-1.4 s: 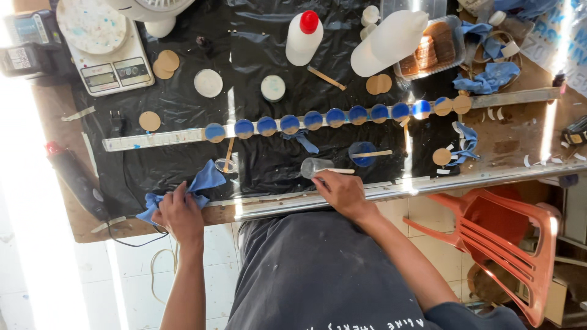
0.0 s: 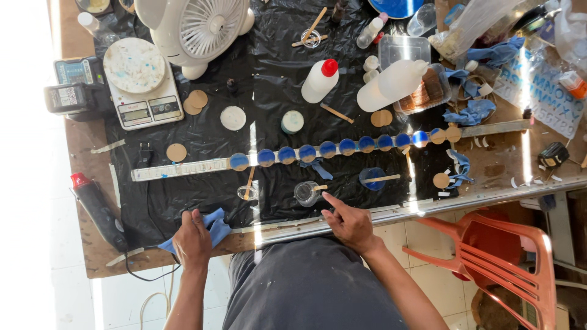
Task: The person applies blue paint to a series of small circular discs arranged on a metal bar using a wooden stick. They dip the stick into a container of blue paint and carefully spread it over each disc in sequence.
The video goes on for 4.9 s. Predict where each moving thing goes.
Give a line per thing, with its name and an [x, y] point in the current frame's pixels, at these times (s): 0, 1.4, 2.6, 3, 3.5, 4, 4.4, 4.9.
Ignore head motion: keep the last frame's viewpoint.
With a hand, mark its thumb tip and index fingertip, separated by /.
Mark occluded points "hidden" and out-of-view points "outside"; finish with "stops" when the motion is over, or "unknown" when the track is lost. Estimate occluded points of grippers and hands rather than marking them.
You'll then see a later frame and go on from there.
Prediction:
blue cloth rag: [207, 230] [194, 238] [207, 230] [209, 227] [196, 232] stops
plastic cup of blue paint: [371, 179] [371, 179] [371, 179] [371, 179] [370, 179] [325, 187] [298, 191] [306, 198]
wooden stick with blue paint: [382, 179] [382, 179] [382, 179] [382, 179] [379, 174] [342, 176] [319, 190] [326, 204]
left hand: [195, 212]/[195, 224] [191, 237]/[219, 238] [191, 228]/[185, 218] [202, 211]/[195, 197] [286, 194]/[291, 182] [305, 166]/[326, 165] [278, 166]/[306, 178] [291, 170]/[316, 185]
right hand: [324, 213]/[323, 196] [209, 256]/[217, 243] [309, 202]/[311, 202] [409, 202]/[414, 196] [378, 176]/[379, 174] [337, 178]/[336, 179] [316, 191]/[314, 185] [329, 204]/[324, 201]

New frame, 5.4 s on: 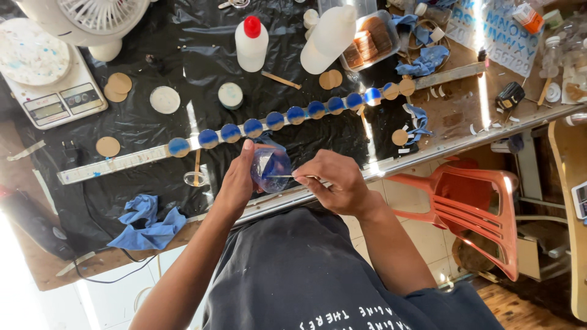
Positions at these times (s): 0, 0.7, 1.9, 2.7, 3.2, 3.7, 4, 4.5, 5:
plastic cup of blue paint: [271, 170] [320, 162] [320, 155] [313, 153] [309, 158] [316, 159] stops
wooden stick with blue paint: [289, 177] [351, 168] [356, 152] [344, 142] [337, 150] [349, 148] [359, 151] [351, 156] [348, 146]
left hand: [249, 139]/[283, 152] [292, 132]/[319, 140] [288, 126]/[318, 133] [282, 130]/[311, 131] [281, 132]/[311, 137] [285, 132]/[317, 138] [289, 132]/[320, 139] [287, 132]/[317, 135] [290, 132]/[318, 133]
right hand: [299, 177]/[291, 174] [345, 169]/[338, 169] [348, 155]/[342, 153] [340, 153]/[331, 148] [334, 162]/[326, 159] [346, 155]/[337, 151] [343, 155]/[334, 152] [339, 157]/[331, 156] [345, 151]/[336, 147]

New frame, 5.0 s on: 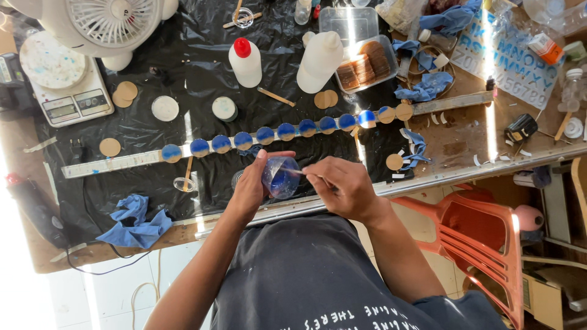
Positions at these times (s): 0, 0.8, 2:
plastic cup of blue paint: [281, 177] [288, 176] [311, 169]
wooden stick with blue paint: [295, 171] [305, 166] [317, 166]
left hand: [262, 150]/[294, 152] [272, 153]/[286, 144] [259, 170]/[260, 159]
right hand: [308, 174]/[300, 169] [305, 167]/[302, 154] [319, 166]/[322, 157]

